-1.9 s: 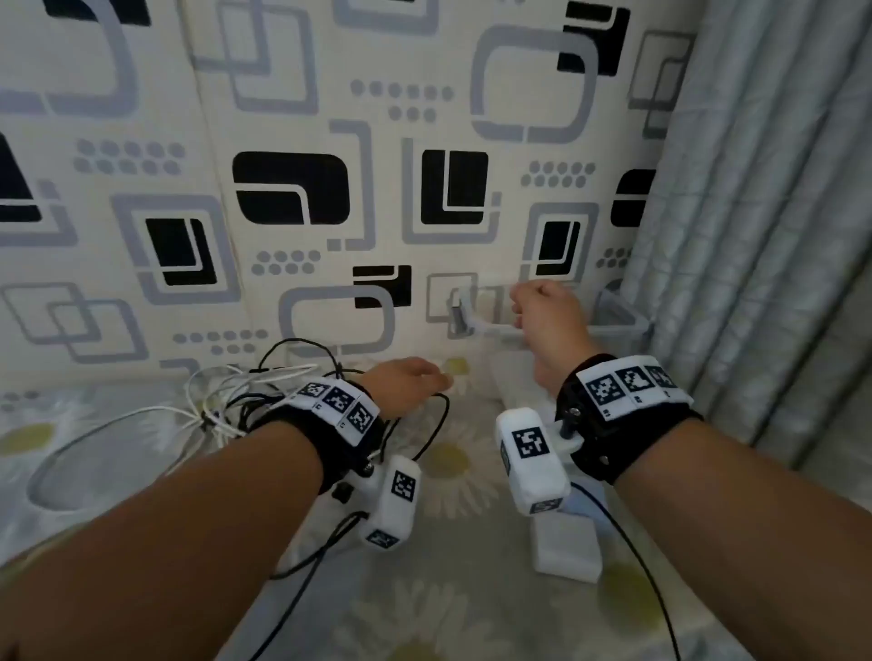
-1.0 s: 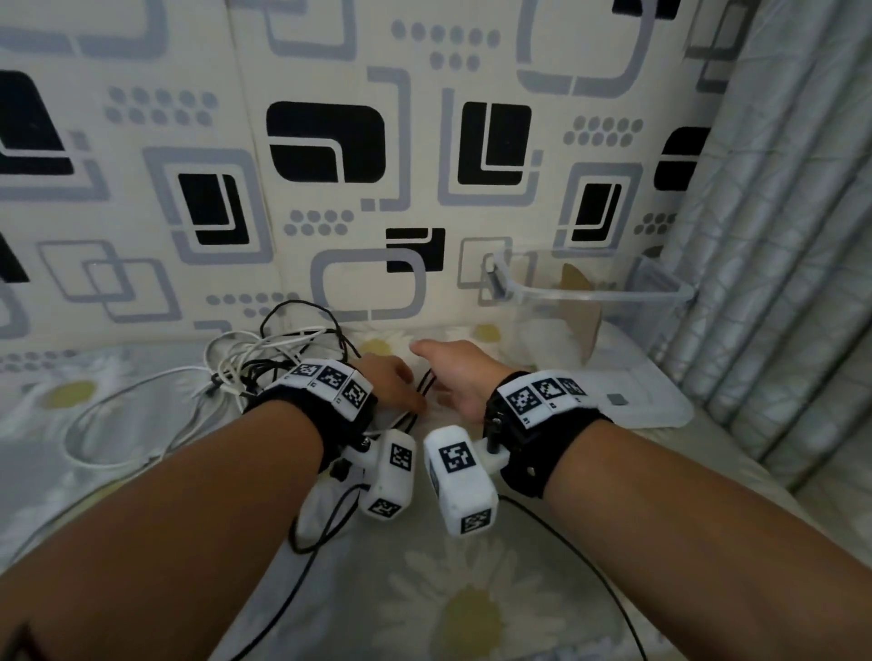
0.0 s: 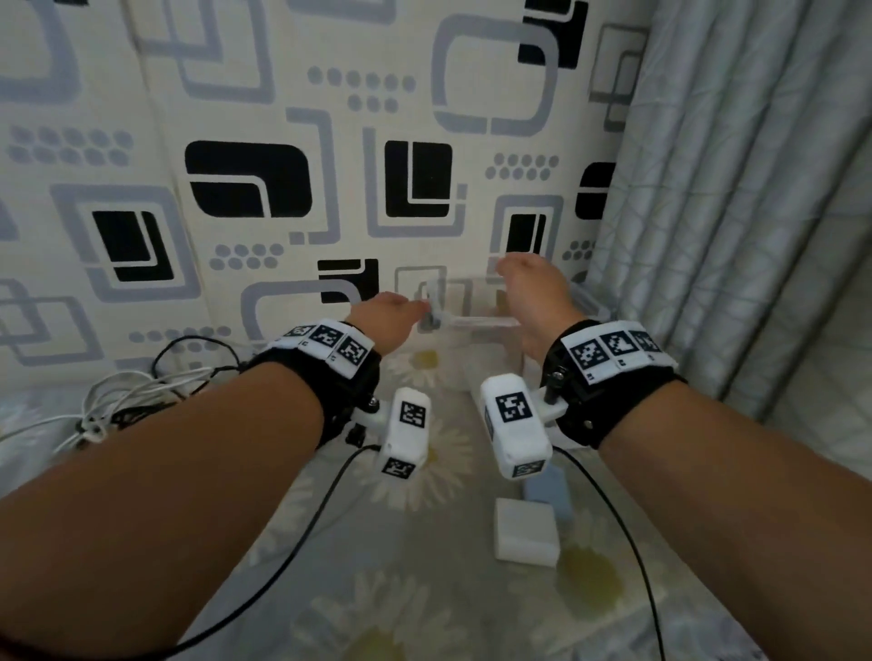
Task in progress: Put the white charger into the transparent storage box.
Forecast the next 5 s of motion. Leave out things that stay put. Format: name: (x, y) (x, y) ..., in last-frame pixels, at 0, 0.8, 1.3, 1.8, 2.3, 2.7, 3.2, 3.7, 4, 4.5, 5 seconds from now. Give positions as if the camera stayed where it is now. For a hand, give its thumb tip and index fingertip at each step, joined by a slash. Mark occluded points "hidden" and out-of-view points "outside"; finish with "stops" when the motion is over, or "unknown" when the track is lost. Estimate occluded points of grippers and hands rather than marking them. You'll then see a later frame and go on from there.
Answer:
transparent storage box: (493, 338) (507, 335) (450, 336) (379, 349) stops
white charger: (526, 532) (526, 532) (526, 532) (526, 532) (526, 532) (526, 532) (526, 532) (526, 532) (511, 531) (459, 414) (428, 311)
left hand: (419, 298)/(405, 300) (465, 329)/(433, 314) (399, 320)/(398, 332) (322, 334)/(324, 349) (314, 326)/(304, 343) (306, 307)/(298, 320) (378, 331)/(363, 323) (515, 516)/(504, 486) (510, 550)/(503, 490) (466, 441)/(452, 399) (439, 330)/(424, 298)
right hand: (500, 262)/(495, 259) (561, 300)/(585, 291) (516, 292)/(534, 280) (457, 297)/(460, 298) (448, 294)/(460, 301) (464, 287)/(481, 294) (501, 338)/(509, 345) (536, 440)/(547, 442) (512, 442)/(518, 450) (467, 391)/(467, 395) (429, 290)/(430, 304)

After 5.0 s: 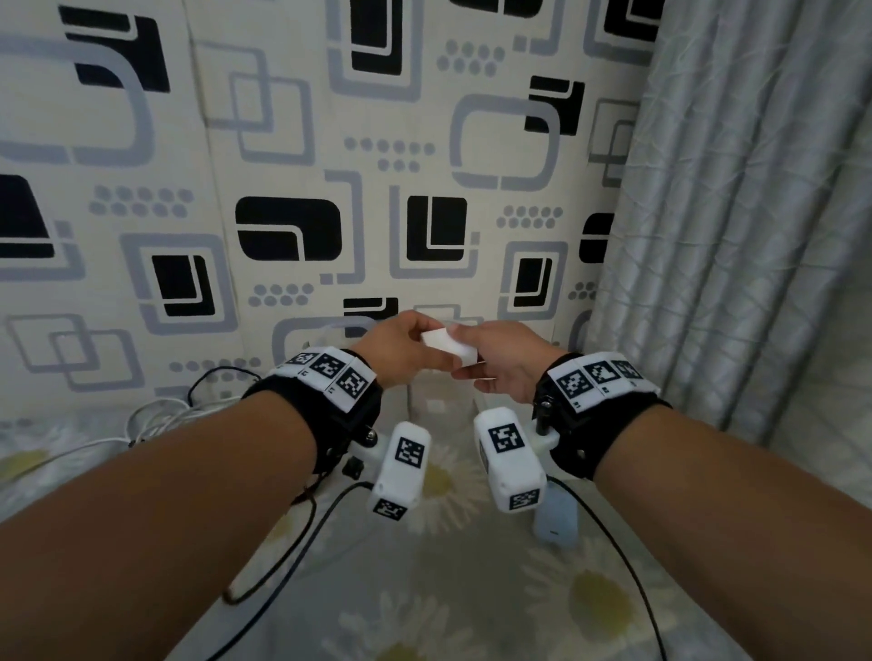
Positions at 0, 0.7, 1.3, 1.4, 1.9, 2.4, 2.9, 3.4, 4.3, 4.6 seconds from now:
white charger: (448, 346) (435, 342) (438, 402) (438, 406) (443, 414) stops
light blue charger: (555, 517) (555, 517) (555, 517) (555, 517) (555, 517) (555, 517) (555, 517) (552, 516) (473, 328) (451, 320)
left hand: (458, 363)/(444, 334) (400, 305)/(395, 314) (402, 330)/(386, 327) (400, 334)/(381, 327) (398, 335)/(385, 325) (399, 315)/(393, 309) (490, 351)/(494, 352) (526, 459)/(531, 456) (414, 317)/(416, 321) (369, 331)/(358, 309)
right hand: (449, 327)/(449, 340) (423, 331)/(437, 331) (437, 384)/(438, 375) (437, 394)/(437, 383) (443, 386)/(445, 384) (437, 342)/(432, 342) (510, 416)/(511, 405) (545, 534)/(543, 486) (473, 351)/(461, 309) (449, 339)/(441, 301)

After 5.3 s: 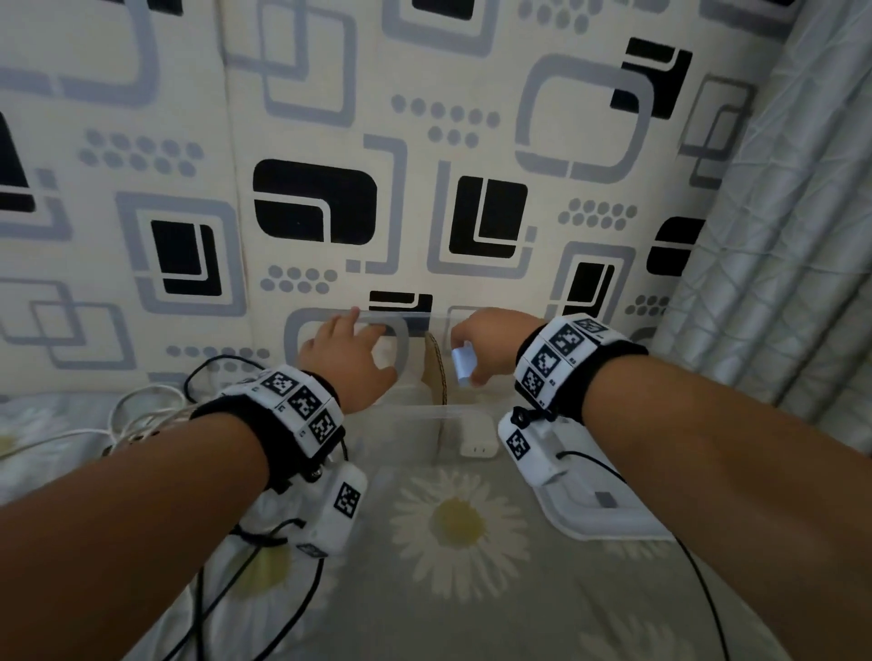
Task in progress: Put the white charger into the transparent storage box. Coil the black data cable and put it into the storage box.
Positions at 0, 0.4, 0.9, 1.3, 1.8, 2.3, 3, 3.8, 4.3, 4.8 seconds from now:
light blue charger: (463, 361) (458, 386) (460, 394) (469, 400) (469, 400) hidden hidden hidden hidden hidden
black data cable: (252, 545) (252, 545) (252, 545) (252, 545) (252, 545) (252, 545) (152, 544) (160, 509) (135, 501) (96, 537)
white cable: (143, 420) (143, 420) (143, 420) (143, 420) (143, 420) (143, 420) (192, 511) (164, 510) (90, 540) (16, 581)
left hand: (393, 363)/(382, 317) (394, 366)/(383, 327) (397, 363)/(386, 343) (396, 360)/(384, 341) (385, 330)/(384, 331) (257, 346)/(261, 350) (126, 432)/(142, 411) (79, 414)/(104, 411) (3, 384)/(48, 387) (51, 379)/(78, 368)
right hand: (472, 379)/(457, 348) (470, 399)/(462, 373) (469, 389)/(463, 368) (472, 374)/(459, 355) (445, 344)/(432, 337) (362, 368)/(357, 364) (235, 462)/(227, 453) (243, 412)/(230, 412) (274, 326)/(247, 313) (235, 337)/(232, 310)

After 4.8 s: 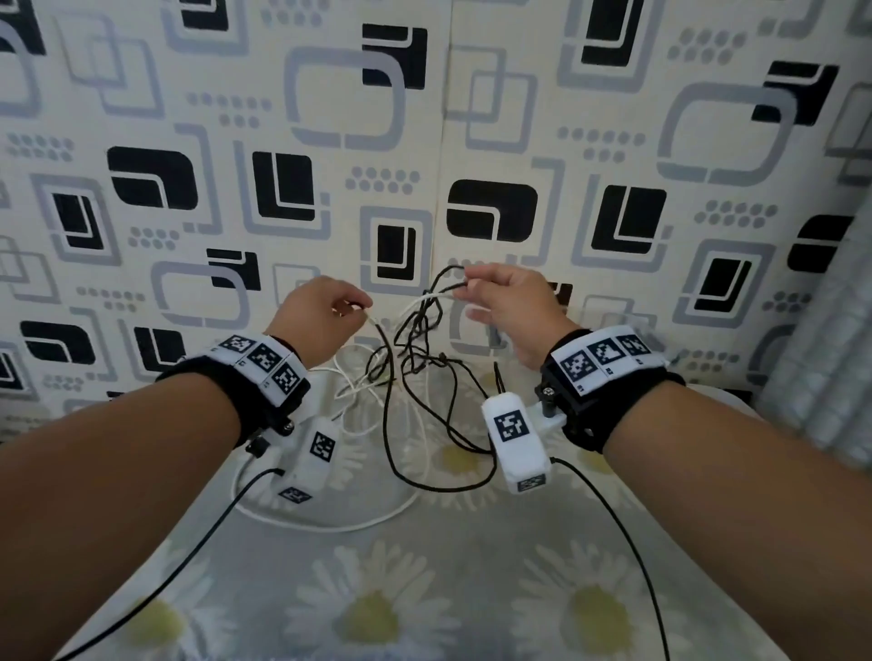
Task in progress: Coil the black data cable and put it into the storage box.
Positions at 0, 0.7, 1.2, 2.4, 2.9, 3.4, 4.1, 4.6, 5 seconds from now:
black data cable: (429, 375) (436, 374) (436, 376) (459, 409) (462, 405) (445, 381) (423, 388) (418, 393) (428, 413)
white cable: (365, 409) (418, 506) stops
left hand: (358, 310)/(369, 306) (399, 266)/(406, 284) (391, 269)/(377, 313) (439, 336)/(466, 350) (442, 320)/(450, 358) (383, 261)/(392, 293) (365, 266)/(379, 294) (386, 305)/(416, 314) (424, 338)/(448, 345)
right hand: (465, 289)/(461, 273) (441, 284)/(443, 326) (442, 424)/(441, 405) (444, 346)/(429, 339) (460, 334)/(465, 317) (477, 374)/(479, 364) (460, 389)/(445, 389) (426, 413)/(413, 405) (429, 393)/(411, 386)

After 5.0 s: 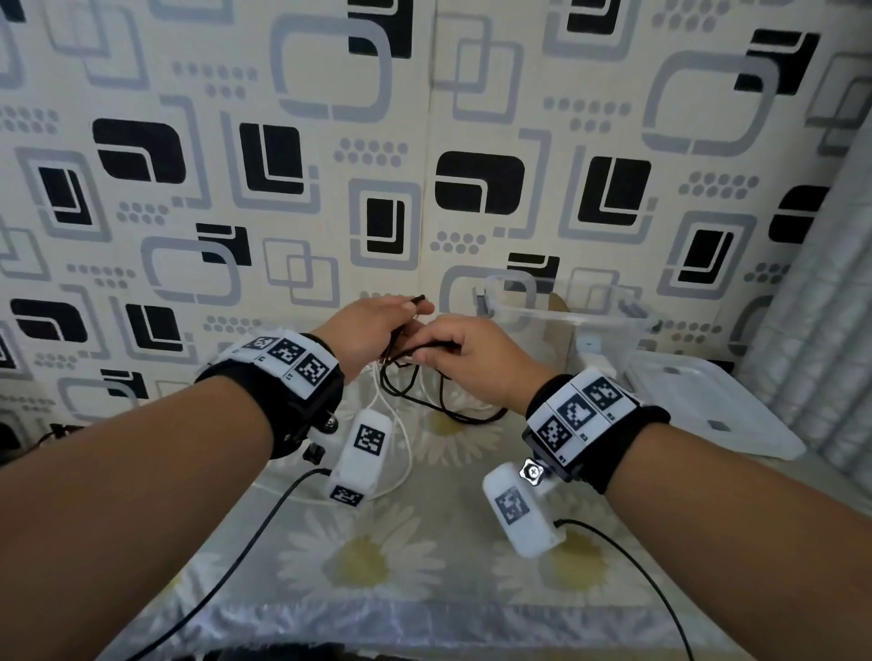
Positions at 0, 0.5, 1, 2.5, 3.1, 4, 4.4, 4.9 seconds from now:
black data cable: (413, 368) (429, 369) (431, 358) (363, 179) (378, 175) (376, 204) (377, 213) (390, 278)
white cable: (395, 425) (395, 425) (395, 425) (331, 348) (330, 341) (321, 368) (321, 368) (387, 365)
left hand: (411, 301)/(434, 309) (431, 314)/(423, 342) (417, 288)/(422, 319) outside outside/(402, 9) (331, 52)/(347, 83) (344, 108)/(351, 129) (342, 224)/(354, 236)
right hand: (415, 353)/(398, 347) (430, 327)/(441, 308) (490, 319)/(479, 298) (383, 332)/(378, 330) (371, 246)/(382, 243) (395, 218)/(398, 216) (422, 205)/(413, 211) (408, 301)/(415, 313)

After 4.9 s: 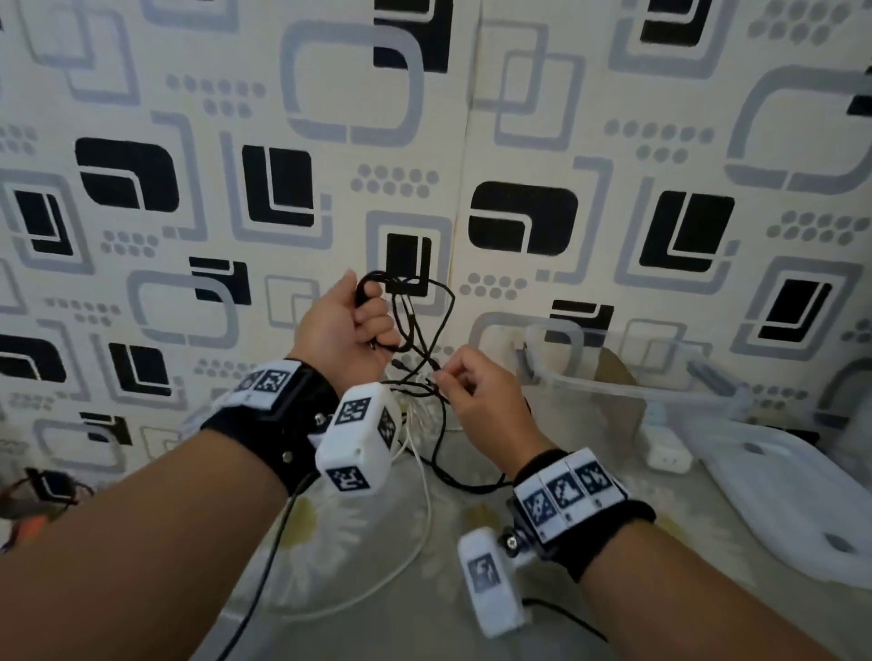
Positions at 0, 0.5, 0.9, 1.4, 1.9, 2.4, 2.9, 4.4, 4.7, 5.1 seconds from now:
black data cable: (416, 341) (420, 371) (420, 382) (432, 391) (409, 373) (411, 358) (399, 352) (388, 359) (387, 343) (388, 353)
white cable: (409, 457) (414, 471) (414, 471) (414, 471) (410, 461) (417, 451) (414, 429) (404, 450) (417, 417) (405, 427)
left hand: (358, 271)/(373, 289) (382, 326)/(407, 312) (403, 339)/(431, 327) (423, 354)/(441, 340) (378, 321)/(407, 318) (404, 360)/(414, 307) (362, 317)/(369, 303) (346, 325)/(320, 350) (317, 314)/(288, 347) (338, 324)/(310, 351)
right hand: (437, 368)/(446, 384) (435, 415)/(420, 396) (422, 428)/(410, 404) (430, 412)/(463, 412) (418, 426)/(445, 405) (419, 404)/(412, 414) (502, 347)/(488, 355) (409, 439)/(407, 410) (458, 380)/(463, 344) (424, 392)/(428, 363)

